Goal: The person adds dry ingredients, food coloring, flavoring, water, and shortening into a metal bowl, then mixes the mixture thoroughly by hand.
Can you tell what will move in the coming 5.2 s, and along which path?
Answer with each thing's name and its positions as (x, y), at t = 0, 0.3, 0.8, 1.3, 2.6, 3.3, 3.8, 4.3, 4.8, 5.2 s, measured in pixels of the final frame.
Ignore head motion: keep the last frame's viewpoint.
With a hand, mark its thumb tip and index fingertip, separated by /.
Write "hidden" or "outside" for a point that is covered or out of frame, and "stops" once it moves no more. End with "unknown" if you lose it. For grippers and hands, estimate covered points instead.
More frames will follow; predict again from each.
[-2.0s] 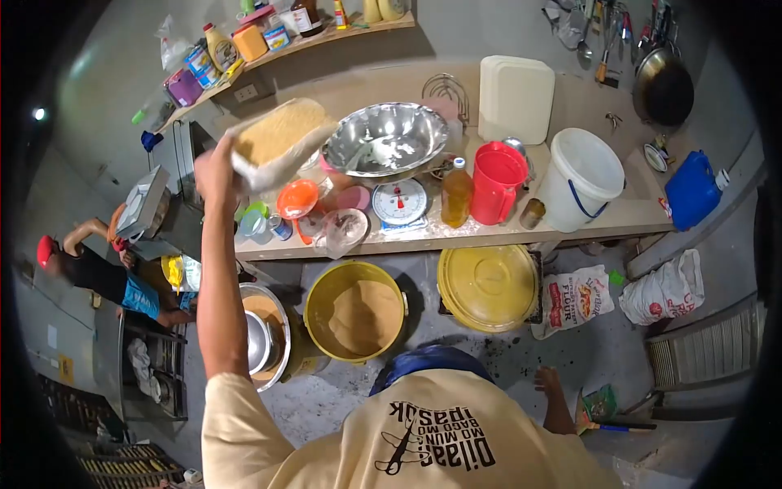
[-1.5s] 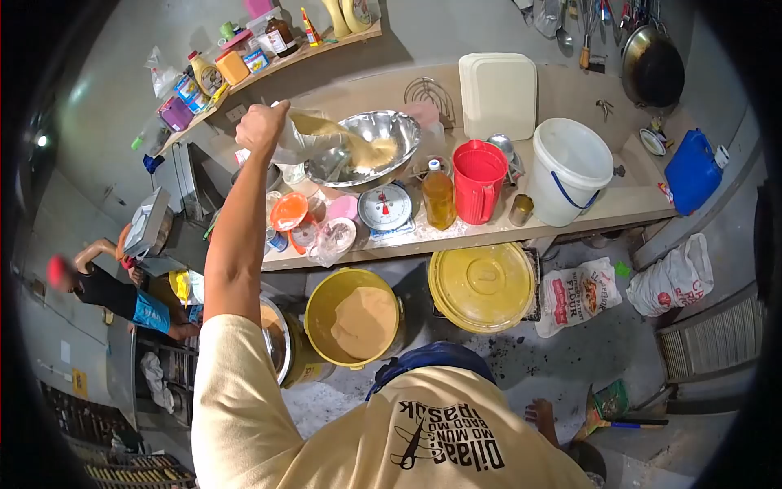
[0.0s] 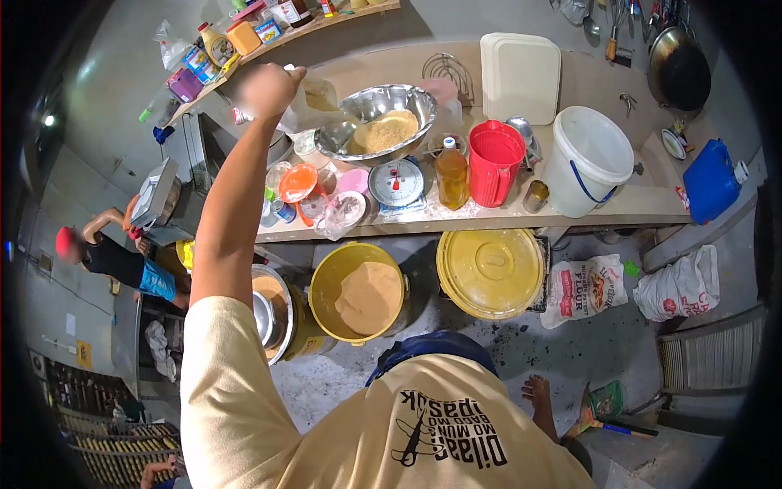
white plastic scoop: (312, 104) (310, 104) (291, 91) (258, 114) (351, 314) stops
small steel weighing bowl: (378, 122) (378, 122) (378, 122) (378, 122) (388, 125) (337, 287) outside outside outside outside
left hand: (304, 70)/(277, 77) (302, 68)/(276, 75) (270, 64)/(244, 78) (226, 133)/(237, 132) (346, 315)/(350, 317) (341, 375)/(339, 366) outside outside outside outside
right hand: (531, 376)/(530, 376) (530, 375)/(530, 375) (530, 367)/(530, 366) (531, 366)/(530, 366) (430, 111)/(432, 113) (388, 256)/(376, 243) outside (466, 481)/(467, 477) (449, 457)/(451, 453) (428, 381)/(432, 381)

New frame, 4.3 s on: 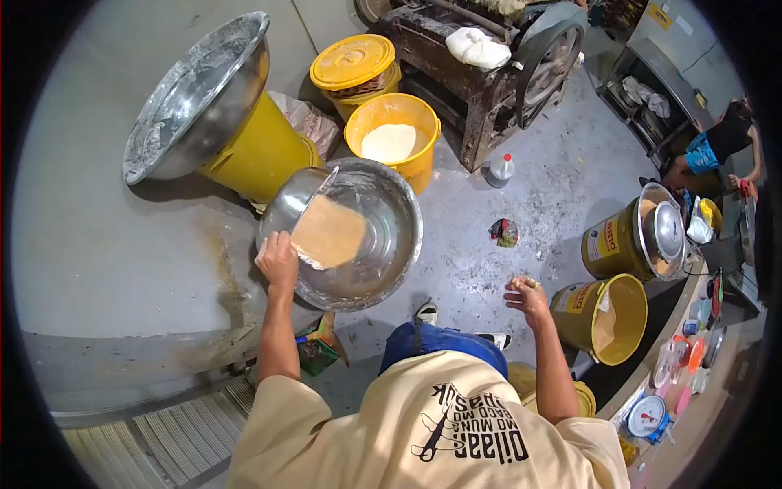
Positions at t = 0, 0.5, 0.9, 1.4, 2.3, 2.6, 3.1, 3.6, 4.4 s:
white plastic scoop: (604, 301) (604, 301) (604, 301) (604, 301) (604, 301) (604, 301) (604, 301) (600, 302) (631, 280)
small steel weighing bowl: (305, 222) (298, 215) (523, 211) (694, 404) (687, 429) stops
yellow bucket lid: (579, 399) (579, 399) (579, 399) (579, 399) (571, 420) (616, 359) (635, 339) (621, 351) (631, 330)
left hand: (283, 239)/(285, 244) (284, 238)/(284, 237) (481, 209)/(483, 191) (699, 379)/(706, 375) (569, 208)/(566, 203) (594, 233)/(591, 230) (637, 285)/(638, 284) (600, 308)/(597, 308) (632, 274)/(633, 270)
right hand: (516, 281)/(514, 283) (538, 290)/(535, 291) (581, 331)/(577, 333) (605, 394)/(601, 392) (550, 410)/(546, 417) (590, 365)/(590, 369) (616, 353)/(616, 356) (601, 364)/(599, 366) (615, 344)/(616, 344)

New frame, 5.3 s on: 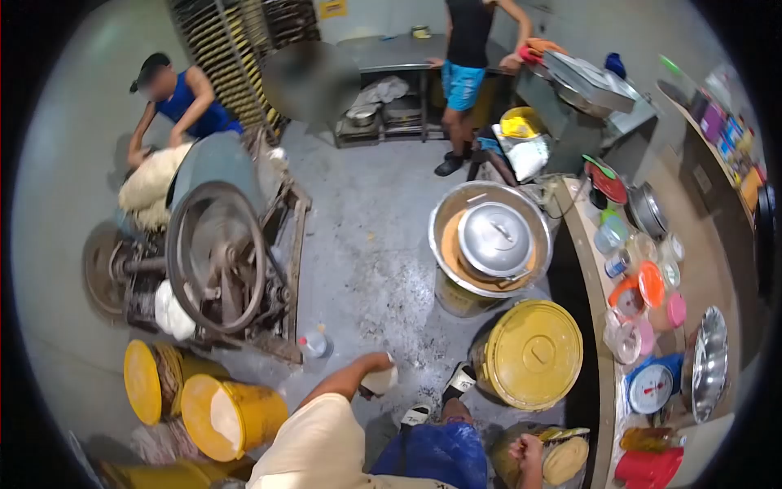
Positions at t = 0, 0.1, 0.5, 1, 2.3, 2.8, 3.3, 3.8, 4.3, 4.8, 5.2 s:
white plastic scoop: (380, 378) (368, 366) (244, 429) hidden hidden hidden hidden hidden (231, 412) stops
pink food coloring jar: hidden hidden hidden hidden hidden hidden hidden hidden (530, 417) outside outside
left hand: (392, 372)/(387, 370) (372, 362)/(369, 364) (232, 416)/(229, 421) (218, 384)/(221, 390) (556, 335)/(555, 327) (582, 307)/(578, 304) (589, 328)/(581, 329) (618, 317)/(613, 318) outside/(566, 484) unknown
right hand: (520, 431)/(518, 433) (544, 429)/(540, 431) (499, 366)/(501, 369) (429, 403)/(429, 397) (749, 177)/(753, 175) unknown

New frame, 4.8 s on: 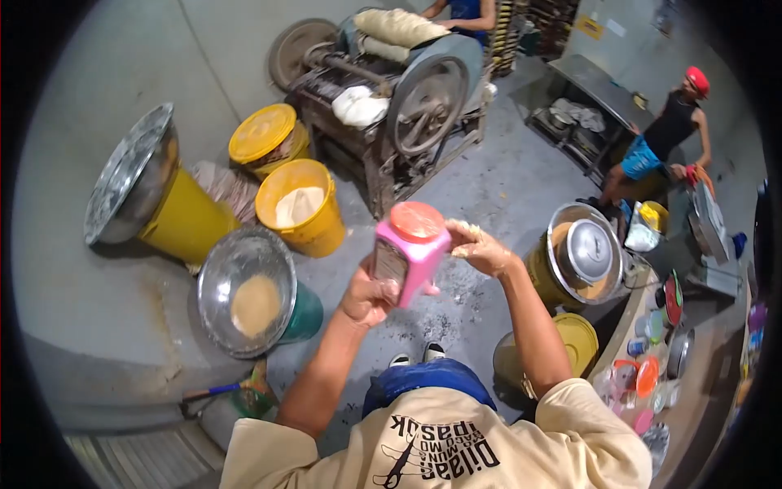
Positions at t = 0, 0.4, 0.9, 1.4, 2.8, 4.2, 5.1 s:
pink food coloring jar: (408, 254) (313, 235) (221, 285) (209, 306) (199, 311) (191, 315) (330, 275)
left hand: (397, 289)/(414, 238) (319, 254)/(309, 223) (197, 306)/(209, 276) (199, 308)/(200, 306) (191, 311)/(192, 311) (186, 315)/(187, 315) (318, 282)/(329, 269)
right hand: (455, 252)/(435, 229) (492, 316)/(491, 320) (486, 309)/(486, 310) (428, 340)/(429, 340) (424, 347)/(427, 347) (426, 343)/(429, 343) (448, 315)/(452, 309)

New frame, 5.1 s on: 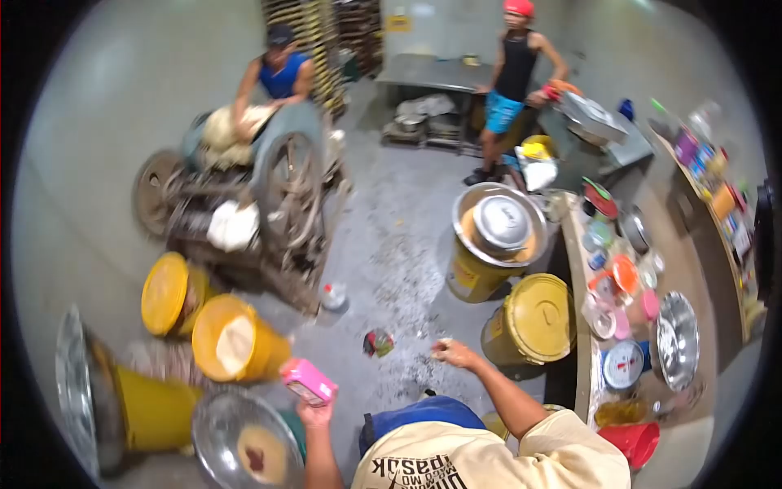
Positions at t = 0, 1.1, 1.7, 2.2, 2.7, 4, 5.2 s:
pink food coloring jar: (308, 381) (727, 232) hidden hidden hidden hidden hidden
left hand: (304, 396)/(305, 377) (534, 233)/(535, 237) (580, 262)/(577, 265) (578, 270)/(578, 270) unknown
right hand: (432, 356)/(431, 349) (722, 214)/(734, 219) unknown

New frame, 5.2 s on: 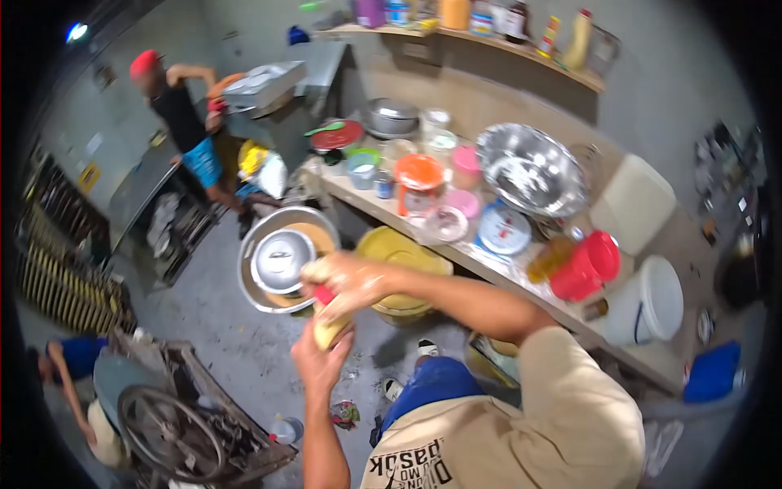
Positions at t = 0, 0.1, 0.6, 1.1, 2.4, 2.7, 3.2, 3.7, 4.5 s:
yellow flavoring bottle with red cap: (328, 320) (329, 356) (367, 418) (386, 474) outside outside outside outside (394, 386)
left hand: (353, 333)/(331, 317) (351, 365)/(332, 356) (397, 420)/(380, 415) (402, 469)/(383, 473) outside outside outside outside (398, 385)/(382, 377)
right hand: (331, 318)/(323, 295) (335, 354)/(330, 332) (387, 413)/(372, 393) (405, 438)/(368, 425) (472, 428)/(471, 423) (472, 449)/(472, 446) (451, 461)/(447, 458) (424, 458)/(420, 452) (381, 377)/(368, 353)

